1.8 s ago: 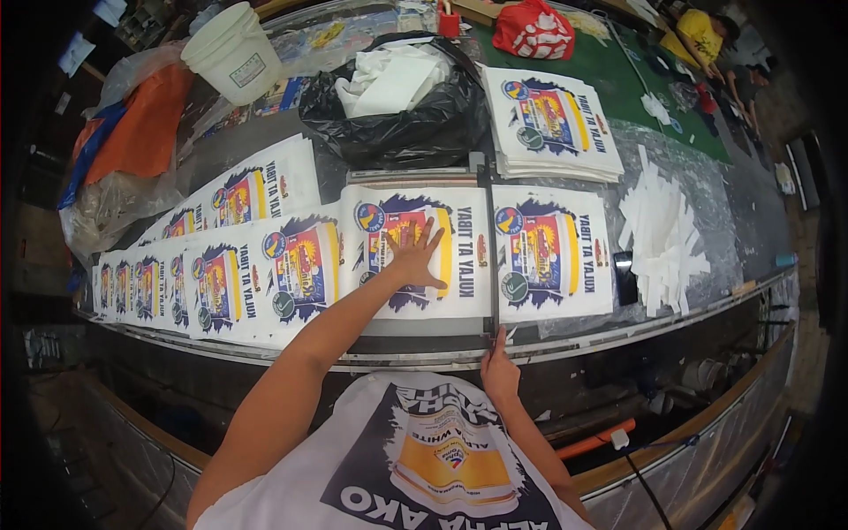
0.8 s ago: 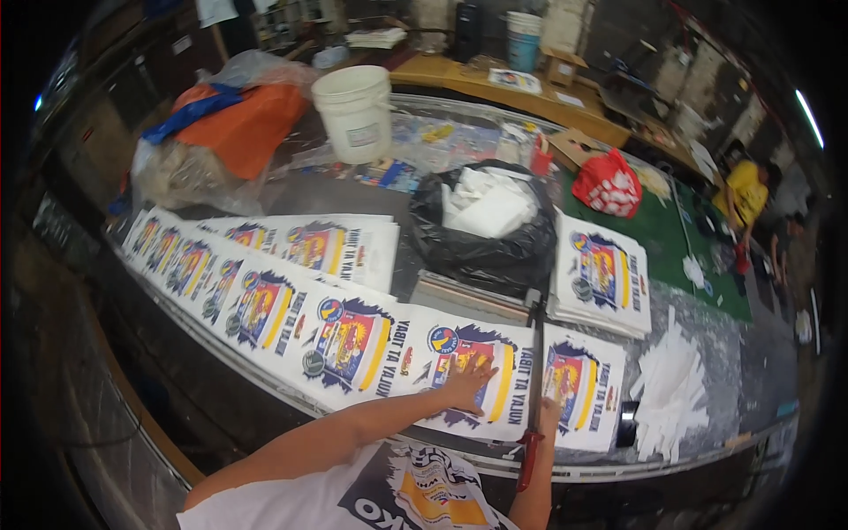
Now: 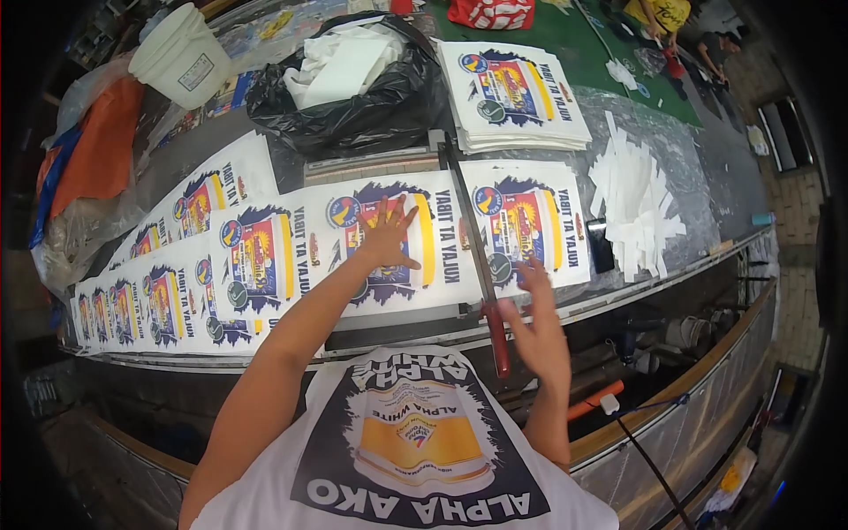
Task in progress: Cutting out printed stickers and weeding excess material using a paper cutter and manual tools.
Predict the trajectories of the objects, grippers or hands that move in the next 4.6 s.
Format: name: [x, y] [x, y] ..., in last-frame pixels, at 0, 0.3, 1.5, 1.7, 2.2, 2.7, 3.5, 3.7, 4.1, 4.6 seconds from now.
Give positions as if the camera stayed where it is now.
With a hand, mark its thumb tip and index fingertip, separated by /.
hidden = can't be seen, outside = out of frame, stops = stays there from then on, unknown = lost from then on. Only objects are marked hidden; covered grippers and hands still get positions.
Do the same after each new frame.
printed sticker sheet with paint can designs: [351, 249] [338, 255] [315, 255] [322, 259] [416, 243] [379, 241] [378, 244] [384, 243] [427, 234] [519, 226]
left hand: [416, 271]/[413, 208] [402, 273]/[402, 209] [409, 275]/[402, 212] [414, 278]/[407, 216] [408, 274]/[399, 216] [429, 264]/[420, 206] [431, 264]/[420, 206] [436, 271]/[422, 213] [444, 277]/[431, 224] [473, 303]/[472, 255]
right hand: [505, 303]/[527, 265] [481, 331]/[506, 300] [495, 240]/[499, 231] [464, 248]/[467, 244] [559, 253]/[572, 234] [473, 336]/[500, 298] [500, 318]/[499, 296] [481, 253]/[487, 237] [497, 236]/[504, 220] [572, 230]/[578, 215]

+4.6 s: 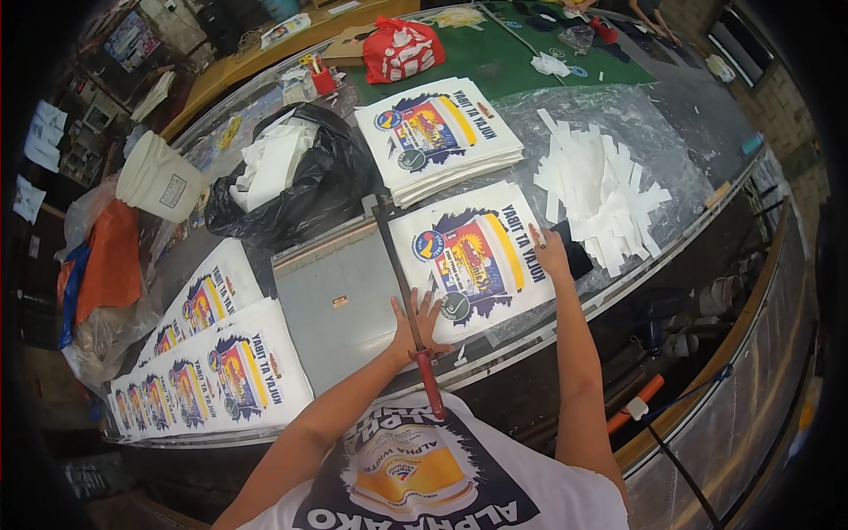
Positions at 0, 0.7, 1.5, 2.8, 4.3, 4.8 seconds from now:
left hand: [449, 347]/[437, 302] [368, 354]/[359, 325] [277, 319]/[274, 312] [258, 321]/[260, 319] [279, 322]/[277, 316] [279, 321]/[280, 314]
right hand: [540, 245]/[542, 228] [523, 342]/[522, 332] [298, 389]/[292, 373] [308, 378]/[319, 358] [305, 371]/[308, 355] [305, 372]/[310, 357]

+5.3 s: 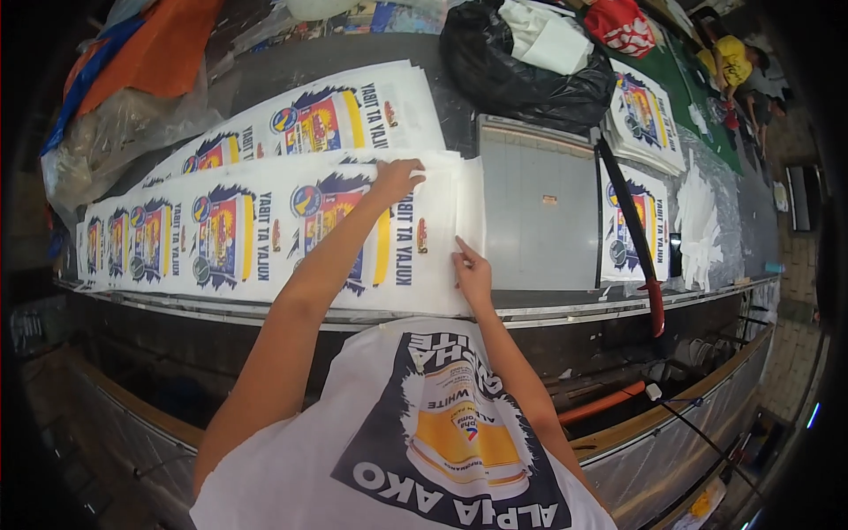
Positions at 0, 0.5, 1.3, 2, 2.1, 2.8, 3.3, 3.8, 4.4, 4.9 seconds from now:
long printed sticker strip with paint can designs: [228, 238] [233, 239] [235, 239] [218, 248] [220, 243] [271, 224] [283, 236] [283, 259] [281, 237] [272, 234]
left hand: [423, 180]/[420, 172] [430, 180]/[430, 173] [448, 225]/[451, 225] [299, 228]/[263, 232] [242, 277]/[244, 288] [220, 247]/[215, 256] [229, 259]/[225, 262] [225, 280]/[219, 276] [200, 267]/[190, 273] [194, 264]/[192, 261]
right hand: [455, 255]/[457, 238] [454, 258]/[456, 240] [452, 260]/[453, 243] [452, 204]/[452, 208] [524, 206]/[522, 212] [631, 307]/[632, 312] [644, 322]/[642, 322] [631, 306]/[630, 311] [626, 277]/[625, 273] [608, 255]/[609, 256]

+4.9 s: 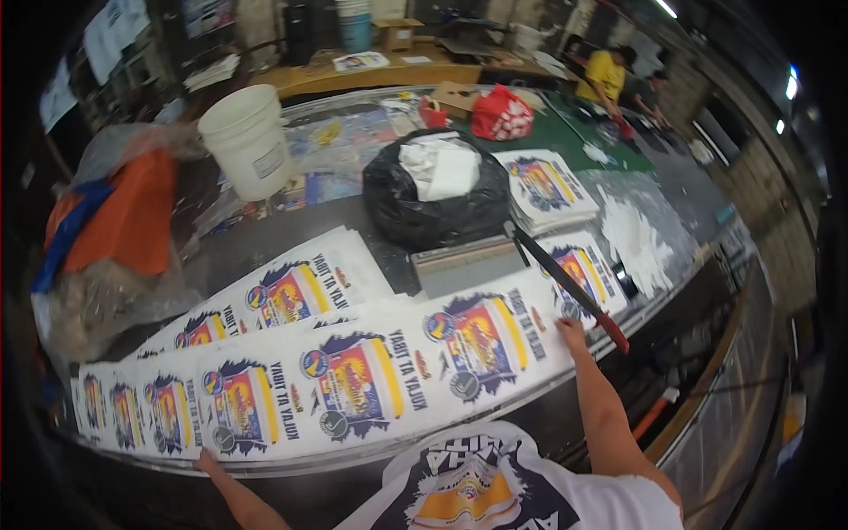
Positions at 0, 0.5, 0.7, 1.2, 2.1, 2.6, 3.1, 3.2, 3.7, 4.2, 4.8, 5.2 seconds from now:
paper cutter blade arm with red handle: [570, 286] [570, 286] [570, 286] [570, 286] [566, 296] [548, 300] [564, 307] stops
long printed sticker strip with paint can designs: [258, 401] [274, 381] [297, 376] [337, 370] [371, 347] [381, 342] [375, 335] [379, 336] [380, 342] [381, 348] [396, 339] hidden
narrow white paper offcut: hidden hidden hidden hidden hidden hidden [525, 313] [520, 315] [628, 243] hidden hidden hidden
left hand: [190, 433]/[187, 431] [187, 418]/[167, 426] [252, 386]/[223, 381] [446, 339]/[432, 310] [516, 338]/[496, 299] stops
right hand: [556, 322]/[557, 323] [524, 313]/[526, 313] [523, 312]/[525, 312] [518, 313]/[521, 308] [573, 348]/[583, 315] [564, 363]/[568, 337] [529, 324]/[531, 326] [523, 328]/[524, 330] [622, 250]/[629, 254] [525, 310]/[523, 308] [586, 278]/[589, 281] [591, 317]/[597, 288]

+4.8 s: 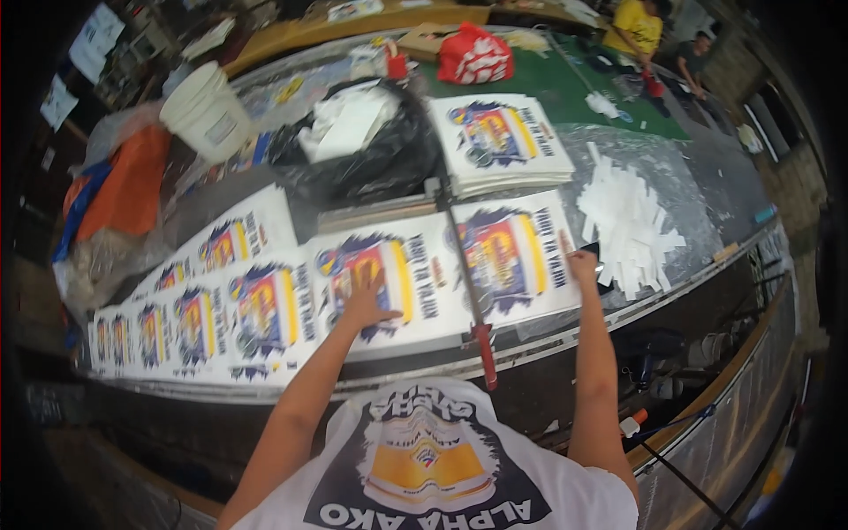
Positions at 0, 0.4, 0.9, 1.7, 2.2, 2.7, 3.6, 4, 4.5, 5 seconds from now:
long printed sticker strip with paint can designs: [311, 294] hidden hidden [278, 312] [312, 304] [290, 311] [279, 298] [287, 303] [316, 307] [355, 285]
right hand: [563, 253]/[568, 256] [494, 311]/[516, 273] [473, 366]/[494, 329] [466, 276]/[472, 271] [554, 254]/[555, 257] [542, 267]/[549, 249] [472, 363]/[489, 337] [523, 283]/[512, 274] [511, 270]/[512, 273] [516, 300]/[540, 267]

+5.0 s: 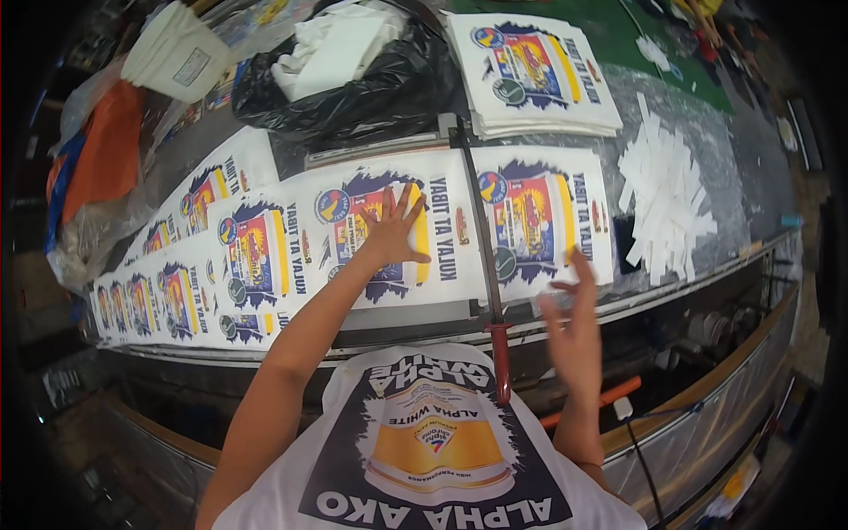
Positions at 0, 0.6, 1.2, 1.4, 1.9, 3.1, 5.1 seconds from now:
paper cutter blade arm with red handle: [489, 265] [476, 238] [487, 262] stops
long printed sticker strip with paint can designs: [351, 238] [332, 238] [324, 255] [337, 250] [421, 239] [387, 238] [536, 220]
left hand: [426, 265]/[422, 197] [427, 265]/[426, 198] [447, 261]/[440, 196] [439, 271]/[434, 207] [433, 259]/[433, 193] [450, 242]/[449, 178] [531, 298]/[541, 251]
right hand: [542, 299]/[575, 257] [477, 337]/[499, 307] [493, 238]/[496, 227] [500, 231]/[504, 229] [558, 275]/[577, 241] [523, 270]/[524, 252] [556, 164]/[572, 150]

